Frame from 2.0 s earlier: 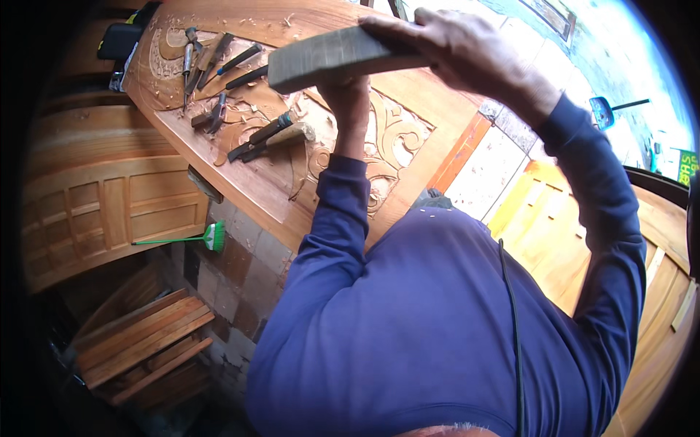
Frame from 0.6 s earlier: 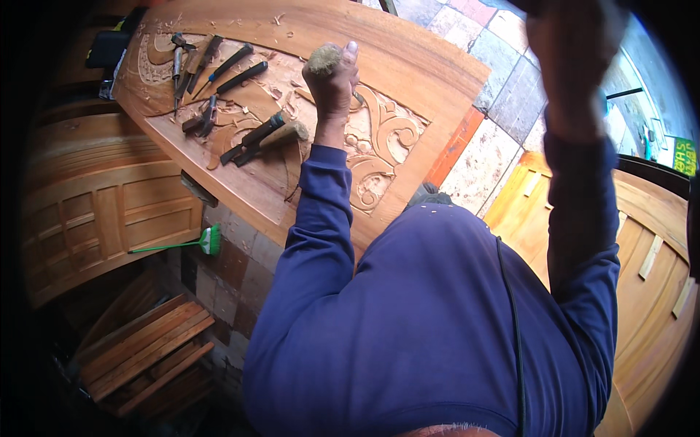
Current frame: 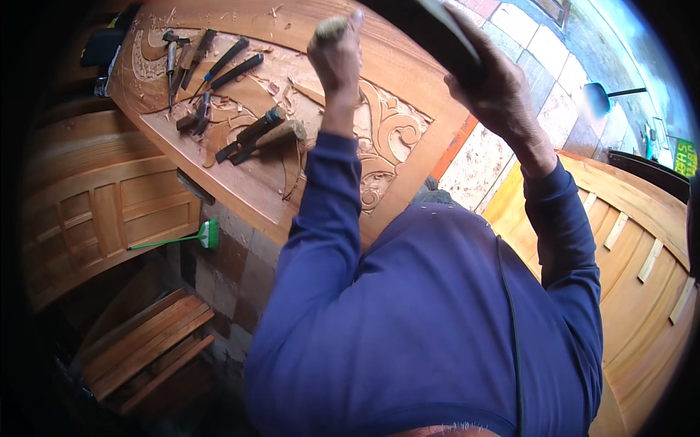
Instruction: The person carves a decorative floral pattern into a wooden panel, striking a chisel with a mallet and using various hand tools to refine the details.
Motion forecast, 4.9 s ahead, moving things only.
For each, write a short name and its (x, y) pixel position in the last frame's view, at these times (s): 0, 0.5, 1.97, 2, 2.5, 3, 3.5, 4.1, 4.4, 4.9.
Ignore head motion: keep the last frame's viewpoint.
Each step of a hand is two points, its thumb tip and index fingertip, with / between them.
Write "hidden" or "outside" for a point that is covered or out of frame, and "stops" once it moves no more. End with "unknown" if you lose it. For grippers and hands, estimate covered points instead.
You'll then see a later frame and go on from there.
dark wooden block mallet: (421, 26) (540, 24) (426, 57) (437, 64) (488, 103) (522, 71) (368, 47) (503, 23) (350, 42) (471, 26)
wooden-handled chisel: (334, 37) (308, 83) (268, 126) (268, 119) (350, 41) (334, 48) (343, 88) (315, 57) stops
left hand: (358, 20)/(355, 39) (327, 53)/(323, 73) (290, 102)/(277, 98) (284, 103)/(270, 97) (384, 36)/(369, 40) (367, 43)/(356, 57) (366, 56)/(353, 64) (343, 39)/(332, 58) (361, 48)/(349, 60) (344, 40)/(331, 59)
right hand: (454, 83)/(448, 24) (495, 60)/(523, 25) (463, 115)/(460, 58) (465, 121)/(468, 65) (477, 165)/(493, 123) (494, 135)/(519, 99) (455, 80)/(410, 33) (483, 69)/(509, 18) (438, 57)/(384, 23) (470, 76)/(483, 20)

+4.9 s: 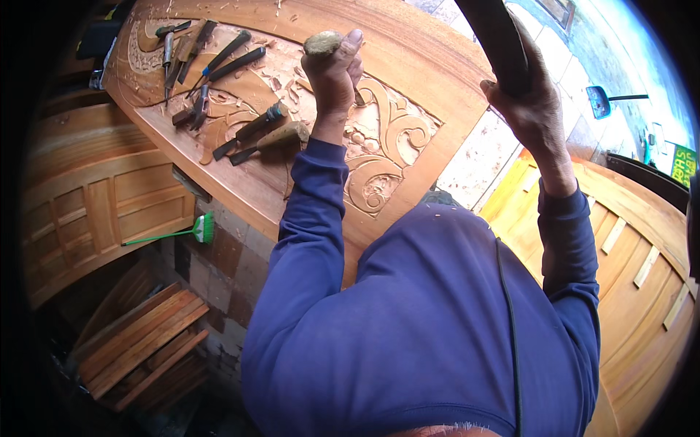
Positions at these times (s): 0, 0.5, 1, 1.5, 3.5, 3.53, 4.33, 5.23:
dark wooden block mallet: (498, 33) (530, 28) (351, 11) (453, 81) (458, 115) (458, 115) (445, 84) (521, 128)
wooden-handled chisel: (327, 52) (313, 55) (331, 61) (311, 177) (313, 197) (311, 203) (314, 166) (401, 59)
left hand: (358, 35)/(343, 54) (339, 30)/(334, 56) (356, 47)/(355, 60) (340, 126)/(324, 134) (333, 192)/(303, 179) (327, 196)/(302, 185) (309, 143)/(302, 149) (372, 23)/(375, 35)
right hand: (488, 82)/(507, 26) (496, 56)/outside (446, 52)/(405, 6) (465, 137)/(485, 86) (435, 197)/(457, 168) (435, 188)/(458, 158) (461, 129)/(472, 79) (511, 162)/(536, 116)

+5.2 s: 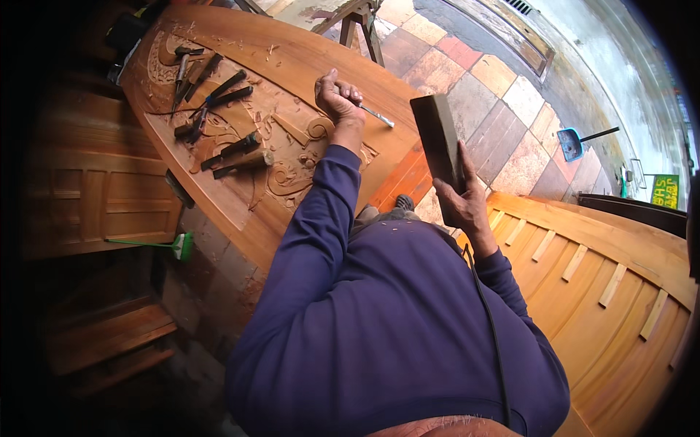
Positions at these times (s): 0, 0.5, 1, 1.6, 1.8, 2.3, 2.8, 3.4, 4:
dark wooden block mallet: (441, 151) (404, 154) (438, 142) (433, 158) (437, 155) (454, 128) (307, 59) (400, 101) (487, 90)
wooden-handled chisel: (352, 102) (343, 91) (275, 138) (284, 99) (287, 98) (280, 106) (296, 99) (265, 121) (287, 108)
left hand: (332, 72)/(334, 82) (337, 71)/(337, 83) (296, 121)/(277, 119) (307, 83)/(297, 97) (311, 82)/(300, 95) (297, 87)/(290, 104) (316, 88)/(311, 99) (263, 98)/(271, 114) (302, 84)/(296, 104)
right hand: (437, 183)/(462, 142) (409, 180)/(428, 140) (419, 188)/(443, 158) (421, 201)/(436, 176) (423, 198)/(438, 176) (430, 173)/(445, 152) (366, 78)/(342, 49) (416, 146)/(418, 101) (448, 128)/(484, 95)

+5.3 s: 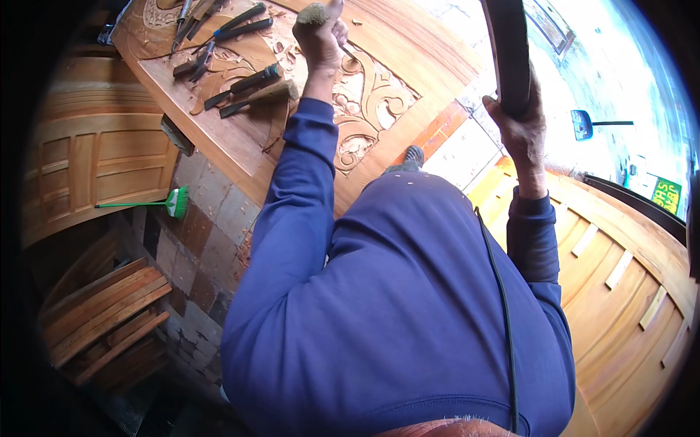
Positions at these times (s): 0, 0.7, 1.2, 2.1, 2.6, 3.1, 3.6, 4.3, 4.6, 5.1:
dark wooden block mallet: (510, 52) (569, 24) (447, 7) (381, 11) (470, 38) (467, 37) (475, 36) (471, 44) stops
wooden-handled chisel: (319, 25) (334, 28) (301, 29) (352, 28) (310, 36) (280, 103) (282, 65) (291, 46) stops
left hand: (342, 5)/(329, 23) (363, 13)/(351, 27) (316, 4)/(318, 23) (390, 24)/(374, 29) (335, 15)/(324, 38) (292, 72)/(292, 88) (297, 46)/(300, 66) (305, 30)/(308, 46) (308, 29)/(309, 51) (312, 28)/(309, 55)
right hand: (489, 102)/(520, 60) (495, 39)/(536, 15) (452, 58)/(461, 0) (450, 36)/outside (448, 74)/(469, 50) (451, 59)/(459, 49) (459, 57)/(466, 51) (455, 56)/(462, 50) stops

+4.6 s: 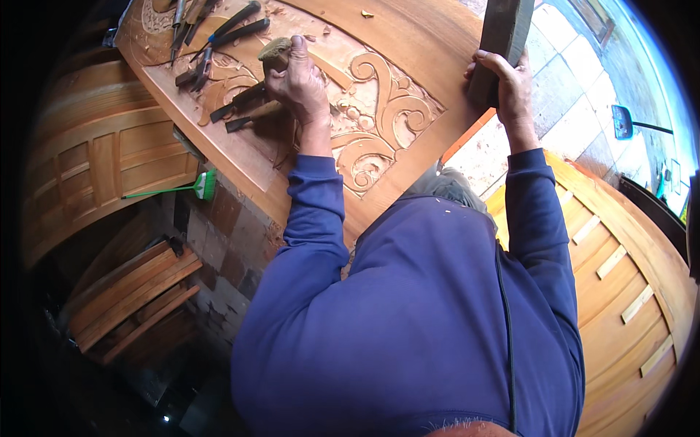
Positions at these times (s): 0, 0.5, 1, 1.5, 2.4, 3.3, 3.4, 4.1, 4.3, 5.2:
dark wooden block mallet: (503, 39) (502, 38) (502, 39) (503, 39) (573, 154) (582, 165) (582, 165) (612, 189) (645, 278) (569, 183)
wooden-handled chisel: (281, 58) (284, 57) (288, 54) (278, 69) (434, 78) (416, 72) (415, 72) (423, 84) (431, 90) (471, 103)
left hand: (297, 37)/(303, 63) (302, 36)/(304, 68) (304, 37)/(311, 53) (284, 59)/(297, 65) (456, 104)/(452, 80) (454, 83)/(430, 90) (451, 81)/(428, 88) (461, 103)/(443, 109) (464, 108)/(449, 111) (481, 145)/(486, 129)
right hand: (482, 55)/(495, 42) (483, 55)/(493, 45) (484, 54)/(491, 43) (484, 54)/(494, 42) (537, 171)/(557, 153) (545, 180)/(566, 162) (545, 180)/(566, 162) (559, 193)/(599, 178) (593, 229)/(623, 219) (508, 208)/(543, 191)

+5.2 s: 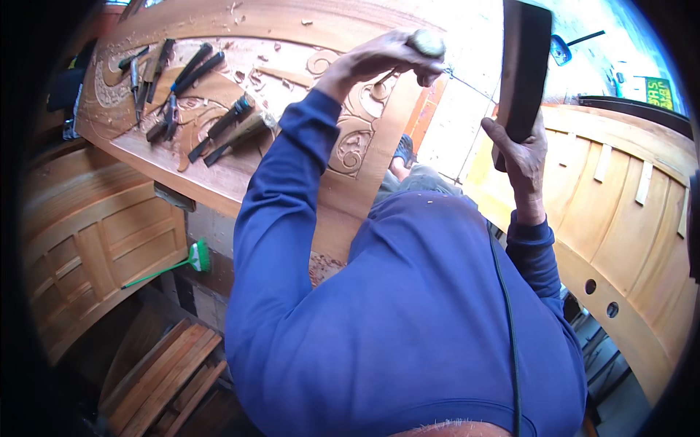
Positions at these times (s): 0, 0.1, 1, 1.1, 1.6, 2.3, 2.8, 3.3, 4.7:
dark wooden block mallet: (523, 79) (537, 80) (425, 43) (437, 37) (527, 92) (582, 78) (440, 41) (541, 82) (516, 74)
wooden-handled chisel: (416, 51) (425, 45) (374, 55) (373, 48) (387, 31) (374, 40) (378, 39) (361, 35) (358, 23)
left hand: (439, 80)/(436, 69) (450, 68)/(440, 65) (399, 58)/(396, 55) (400, 59)/(400, 52) (424, 41)/(414, 40) (409, 46)/(395, 46) (404, 34)/(401, 35) (398, 33)/(379, 38) (389, 19)/(377, 32)
right hand: (485, 123)/(507, 98) (494, 127)/(514, 112) (474, 87)/(462, 40) (474, 88)/(463, 38) (497, 126)/(517, 79) (506, 79)/(535, 36) (476, 103)/(479, 47) (523, 110)/(562, 62) (512, 101)/(532, 46)

